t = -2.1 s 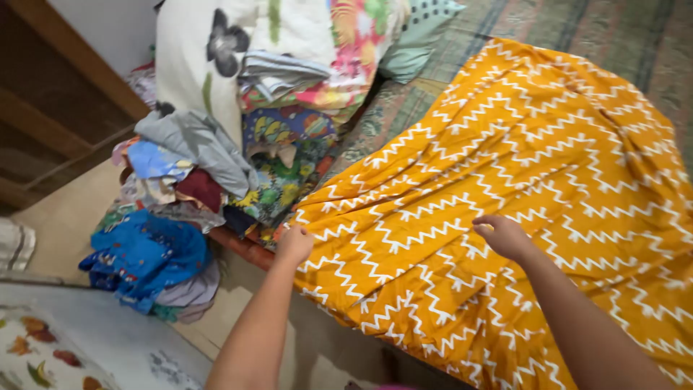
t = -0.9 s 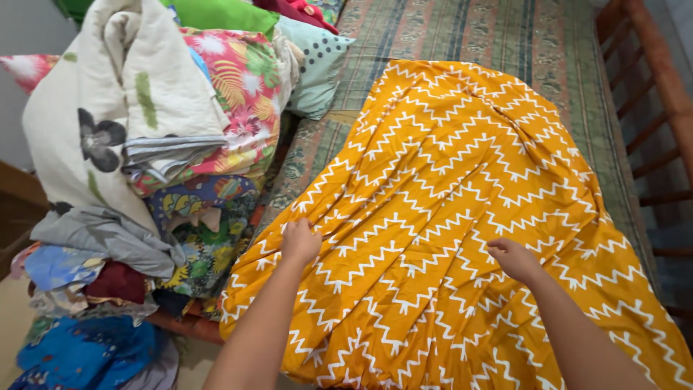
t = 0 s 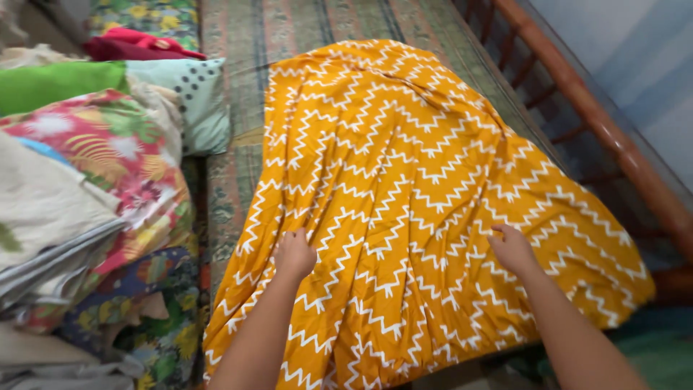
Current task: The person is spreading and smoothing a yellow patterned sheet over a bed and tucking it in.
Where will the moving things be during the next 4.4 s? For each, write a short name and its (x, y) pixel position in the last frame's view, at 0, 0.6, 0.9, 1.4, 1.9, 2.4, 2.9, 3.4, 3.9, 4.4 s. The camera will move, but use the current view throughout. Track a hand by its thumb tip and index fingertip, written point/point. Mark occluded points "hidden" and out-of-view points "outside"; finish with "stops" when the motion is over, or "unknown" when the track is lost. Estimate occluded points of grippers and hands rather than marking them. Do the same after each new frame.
yellow sheet with white zigzag pattern: (395, 211) (395, 211) (395, 211) (395, 211) (395, 211) (415, 186) (433, 189) (438, 189) (443, 191) (442, 197)
left hand: (310, 247)/(303, 234) (356, 258)/(354, 248) (370, 259)/(360, 237) (385, 262)/(383, 246) (396, 271)/(394, 260) (388, 270)/(389, 256) (416, 272)/(418, 272) (440, 314)/(441, 312) (437, 314)/(433, 304) (408, 294)/(402, 285)
right hand: (489, 238)/(495, 227) (506, 265)/(509, 253) (499, 272)/(502, 259) (485, 277)/(481, 264) (481, 283)/(474, 273) (495, 287)/(493, 284) (548, 304)/(550, 300) (546, 327)/(550, 327) (535, 309)/(548, 300) (522, 303)/(536, 293)

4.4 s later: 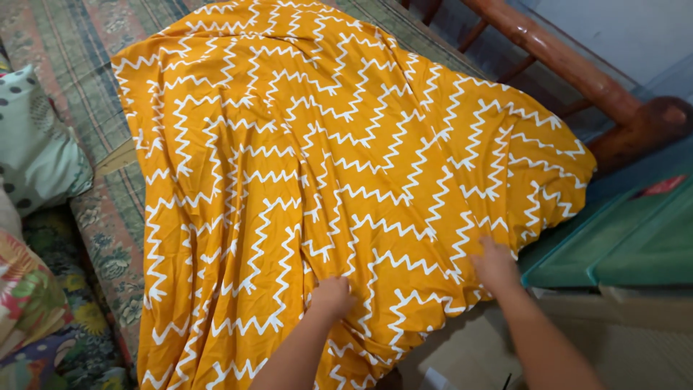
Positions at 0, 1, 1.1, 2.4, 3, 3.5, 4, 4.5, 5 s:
left hand: (353, 298)/(345, 289) (306, 284)/(296, 282) (302, 283)/(292, 282) (202, 242)/(182, 231) (195, 238)/(169, 225) (208, 213)/(184, 200) (283, 140)/(262, 122) (330, 109)/(311, 80) (344, 93)/(329, 57)
right hand: (473, 257)/(483, 240) (440, 241)/(443, 238) (438, 239)/(441, 237) (398, 170)/(400, 155) (404, 166)/(408, 154) (415, 165)/(421, 152) (436, 128)/(437, 113) (446, 109)/(448, 92) (449, 110)/(451, 94)

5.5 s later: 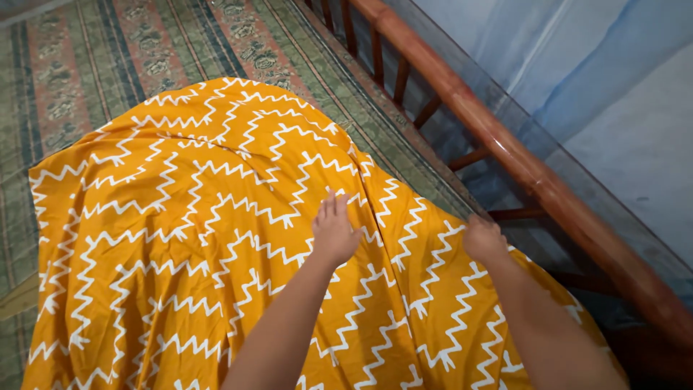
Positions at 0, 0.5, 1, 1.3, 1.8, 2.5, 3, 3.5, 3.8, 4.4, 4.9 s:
yellow sheet with white zigzag pattern: (260, 255) (256, 248) (247, 241) (245, 244) (255, 247) (307, 271) (320, 270) (320, 260) (315, 250) (321, 241) (309, 225)
left hand: (360, 231)/(346, 195) (392, 225)/(387, 183) (397, 228)/(415, 198) (405, 237)/(410, 226) (396, 216)/(399, 187) (366, 170)/(342, 185) (399, 144)/(389, 147) (256, 132)/(245, 130) (283, 67)/(264, 44) (264, 150)/(256, 137) (137, 0)/outside
right hand: (468, 228)/(470, 225) (448, 233)/(457, 229) (434, 242)/(430, 246) (427, 230)/(424, 222) (402, 229)/(399, 224) (495, 165)/(495, 154) (404, 194)/(402, 174) (519, 136)/(524, 127) (429, 160)/(443, 127) (477, 45)/(464, 47) (381, 134)/(393, 103)

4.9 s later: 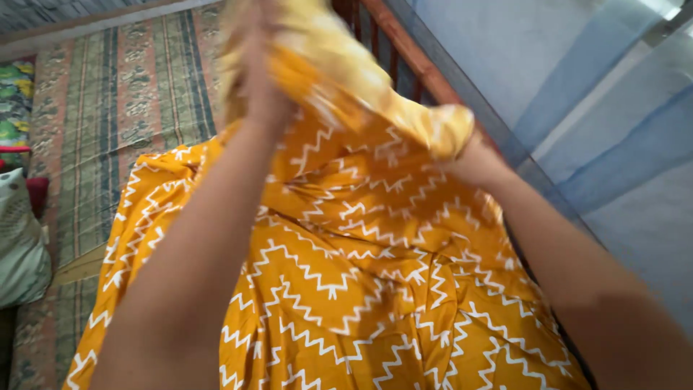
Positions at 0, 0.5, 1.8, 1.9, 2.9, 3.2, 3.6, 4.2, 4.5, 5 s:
yellow sheet with white zigzag pattern: (346, 238) (346, 278) (343, 274) (347, 273) (355, 267) (346, 268) (338, 298) (386, 277) (367, 271) (341, 289)
left hand: (260, 30)/(280, 21) (388, 167)/(388, 137) (281, 157)/(272, 155) (292, 152)/(287, 148) (163, 202)/(142, 188) (169, 163)/(171, 171) (303, 233)/(306, 215) (305, 263)/(301, 250) (200, 259)/(197, 245) (218, 253)/(217, 242)
right hand: (433, 162)/(446, 137) (416, 154)/(395, 145) (452, 161)/(459, 154) (456, 145)/(466, 135) (503, 120)/(505, 110) (452, 152)/(456, 141) (389, 195)/(382, 189) (448, 122)/(452, 107) (467, 123)/(468, 94) (414, 153)/(417, 137)

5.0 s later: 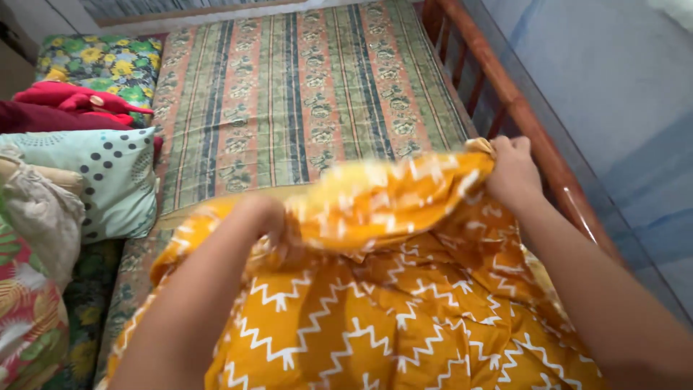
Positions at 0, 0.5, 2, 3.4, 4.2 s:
yellow sheet with white zigzag pattern: (374, 287) (360, 232) (382, 274) stops
left hand: (279, 226)/(278, 216) (225, 95)/(200, 87) (310, 166)/(289, 139) (257, 208)/(233, 165) (173, 243)/(138, 193)
right hand: (486, 165)/(492, 150) (500, 142)/(507, 119) (464, 190)/(466, 176) (433, 202)/(464, 168) (329, 234)/(348, 204)

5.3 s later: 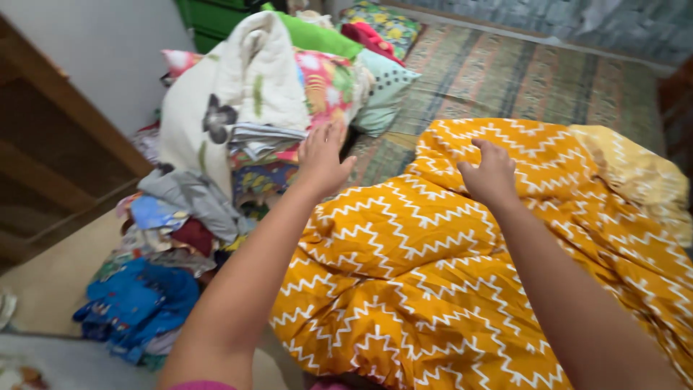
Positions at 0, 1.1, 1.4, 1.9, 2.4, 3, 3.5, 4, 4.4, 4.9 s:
left hand: (354, 160)/(337, 119) (147, 149)/(115, 116) (126, 145)/(92, 113) (81, 152)/(60, 121) (70, 163)/(54, 139) (61, 144)/(51, 136) (58, 141)/(41, 122) (60, 143)/(37, 120) (61, 128)/(43, 102) (74, 93)/(59, 71)
right hand: (461, 164)/(476, 142) (249, 128)/(252, 102) (221, 118)/(219, 93) (181, 110)/(177, 90) (160, 118)/(162, 94) (155, 113)/(153, 93) (147, 108)/(149, 85) (144, 112)/(150, 90) (147, 112)/(155, 90) (160, 94)/(170, 76)

